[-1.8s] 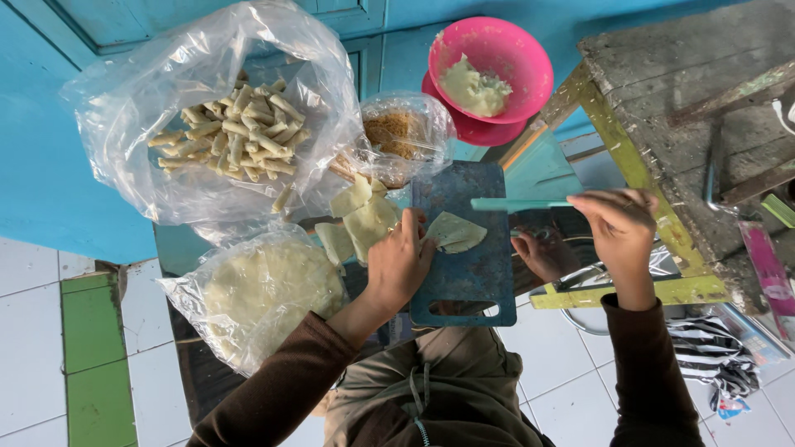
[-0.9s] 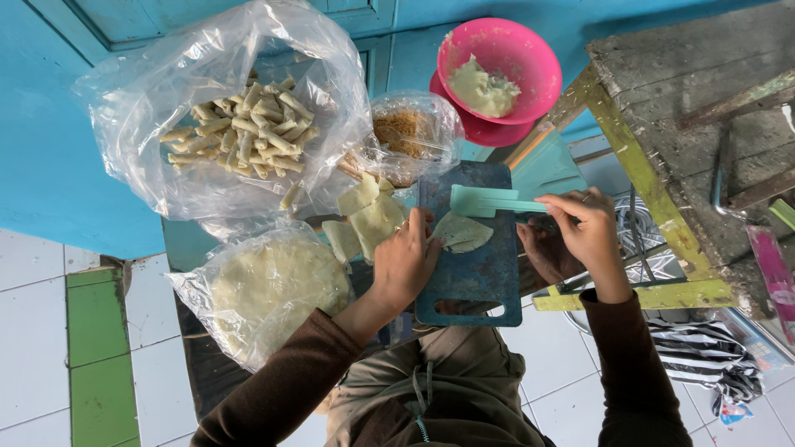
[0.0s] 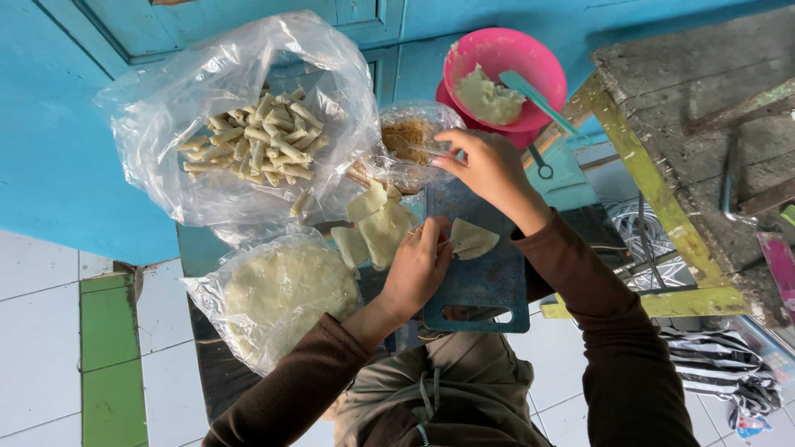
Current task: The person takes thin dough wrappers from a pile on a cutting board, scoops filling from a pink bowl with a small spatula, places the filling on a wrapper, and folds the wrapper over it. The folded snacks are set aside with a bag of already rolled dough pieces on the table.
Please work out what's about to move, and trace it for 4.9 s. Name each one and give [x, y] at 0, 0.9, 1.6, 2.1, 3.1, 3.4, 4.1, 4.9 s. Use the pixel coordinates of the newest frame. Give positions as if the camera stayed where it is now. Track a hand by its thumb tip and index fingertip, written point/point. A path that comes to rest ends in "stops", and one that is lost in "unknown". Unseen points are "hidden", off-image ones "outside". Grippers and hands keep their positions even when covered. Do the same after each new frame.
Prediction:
small clear spoon: [430, 153] [436, 145] [495, 238] [490, 245] [424, 155] stops
left hand: [450, 245]/[446, 227] [448, 245]/[444, 225] [448, 245]/[440, 224] [445, 253]/[436, 225] [448, 255]/[448, 240] [450, 254]/[458, 241] [445, 244]/[440, 224] [448, 241]/[451, 236]
right hand: [440, 158]/[443, 139] [464, 147]/[459, 140] [528, 246]/[522, 236] [531, 252]/[527, 245] [485, 248]/[504, 237] [478, 245]/[494, 222] [461, 262]/[458, 246] [464, 241]/[470, 232]

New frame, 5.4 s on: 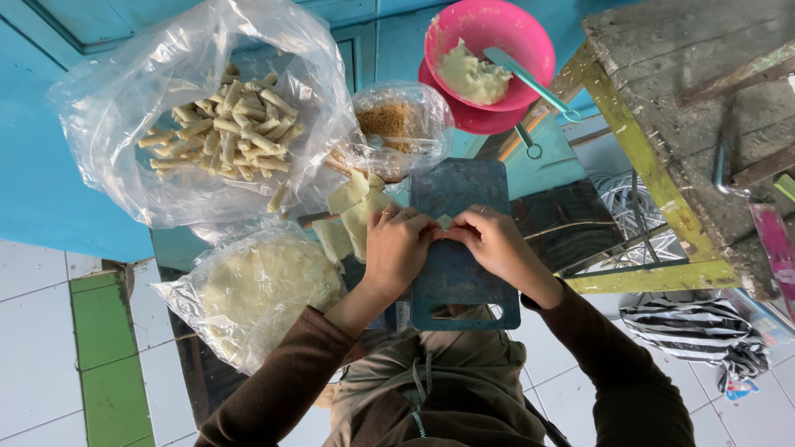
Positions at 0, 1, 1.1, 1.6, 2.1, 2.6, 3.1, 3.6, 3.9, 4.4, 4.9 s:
thin dough wrapper: [445, 226] [448, 221] [445, 221] [446, 226] [441, 216] [408, 193] [408, 193] [414, 197] stops
left hand: [435, 228]/[434, 226] [442, 219]/[429, 215] [439, 219]/[432, 215] [442, 225]/[432, 221] [413, 222]/[414, 203] [404, 205]/[379, 181] [407, 201]/[410, 184] [414, 205]/[414, 192] stops
right hand: [449, 233]/[456, 223] [455, 223]/[456, 212] [458, 227]/[452, 219] [456, 226]/[455, 218] [455, 220]/[445, 207] [428, 191]/[424, 173] [425, 192]/[426, 185] [500, 95]/[472, 78] [493, 97]/[474, 89] [495, 123]/[475, 126] [450, 193]/[422, 191]

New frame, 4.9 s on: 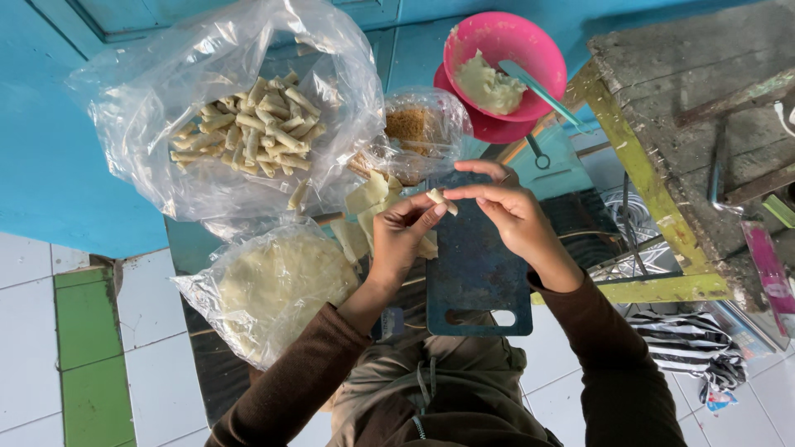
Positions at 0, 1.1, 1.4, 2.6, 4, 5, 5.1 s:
thin dough wrapper: [442, 201] [446, 206] [447, 208] [448, 212] [431, 237] hidden hidden
left hand: [440, 210]/[441, 193] [444, 212]/[448, 201] [444, 212]/[446, 202] [446, 216]/[446, 203] [444, 214]/[440, 193] [388, 218]/[387, 214] [387, 214]/[390, 213]
right hand: [477, 200]/[451, 196] [485, 211]/[459, 202] [494, 214]/[456, 204] [496, 220]/[459, 214] [426, 223]/[447, 233] [420, 215]/[408, 185] [416, 218]/[406, 178]

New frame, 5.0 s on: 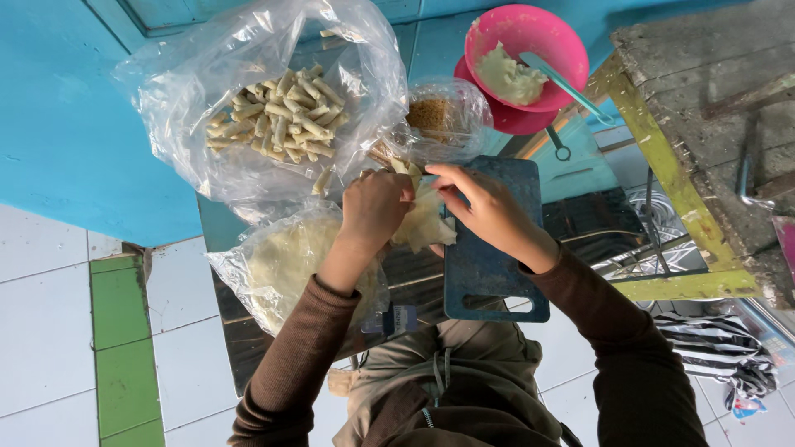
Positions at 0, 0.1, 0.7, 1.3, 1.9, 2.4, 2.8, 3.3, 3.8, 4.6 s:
teal plastic spatula: [566, 87] [566, 87] [566, 87] [566, 87] [566, 87] [566, 87] [566, 87] [566, 87] [566, 87] [553, 72]
thin dough wrapper: [424, 221] [424, 221] [426, 221] [426, 220] [484, 222] [453, 230] [458, 230] [464, 229] [482, 240] [494, 227]
left hand: [408, 202]/[407, 198] [407, 198]/[410, 197] [413, 202]/[408, 197] [416, 204]/[407, 190] [465, 208]/[459, 196] [437, 190]/[432, 178] [460, 198]/[448, 182] [463, 204]/[456, 186] [482, 215]/[479, 195] [473, 232]/[470, 204]
right hand: [440, 195]/[430, 165] [436, 198]/[428, 159] [475, 214]/[467, 194] [440, 203]/[429, 162] [506, 221]/[514, 182] [517, 212]/[519, 177] [481, 240]/[475, 210] [484, 237]/[495, 189] [496, 229]/[505, 188] [559, 90]/[560, 67]

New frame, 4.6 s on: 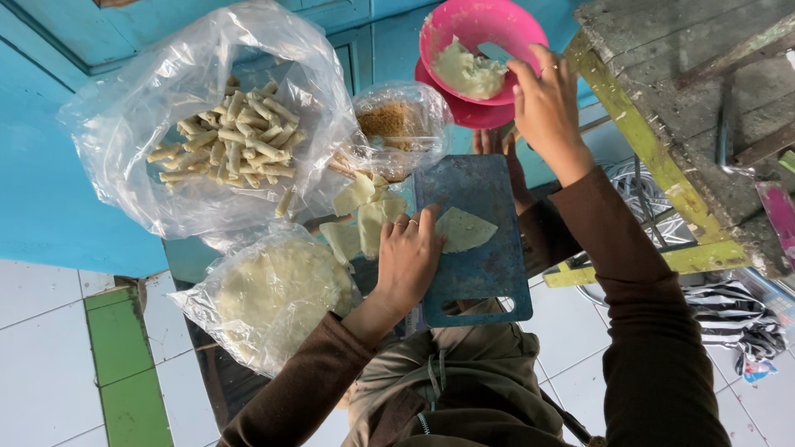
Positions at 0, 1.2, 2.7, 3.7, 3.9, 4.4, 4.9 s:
teal plastic spatula: [512, 62] [529, 58] [511, 216] [532, 199] [515, 209] [521, 196] [521, 203]
right hand: [516, 82]/[513, 59] [552, 66]/[530, 55] [528, 217]/[515, 207] [543, 202]/[534, 192] [530, 213]/[521, 202] [537, 204]/[525, 193] [534, 209]/[526, 197]

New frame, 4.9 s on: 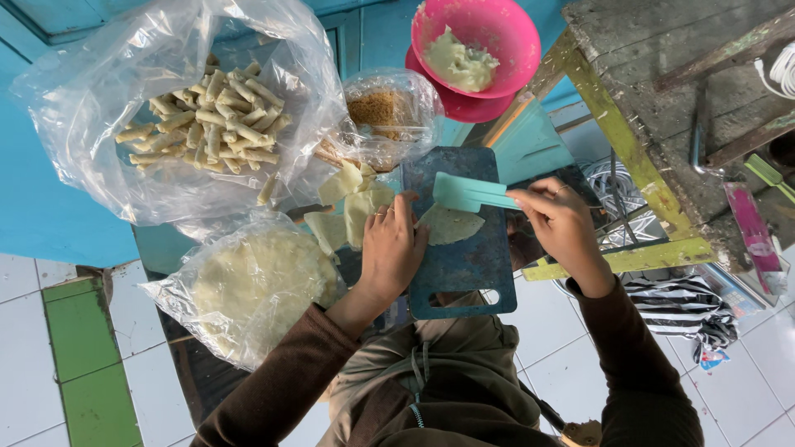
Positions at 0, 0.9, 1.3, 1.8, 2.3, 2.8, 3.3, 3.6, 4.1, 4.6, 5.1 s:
teal plastic spatula: [506, 197] [505, 193] [517, 191] [518, 192] [516, 196] [511, 197] [519, 190] [515, 207] [541, 198] [522, 51] [520, 62]
right hand: [518, 203]/[511, 192] [523, 199]/[513, 187] [542, 201]/[527, 188] [536, 200]/[527, 188] [539, 202]/[524, 193] [522, 201]/[516, 192] [532, 203]/[528, 186] [527, 210]/[517, 197] [562, 200]/[539, 189] [525, 51]/[533, 25] [397, 136]/[398, 121]

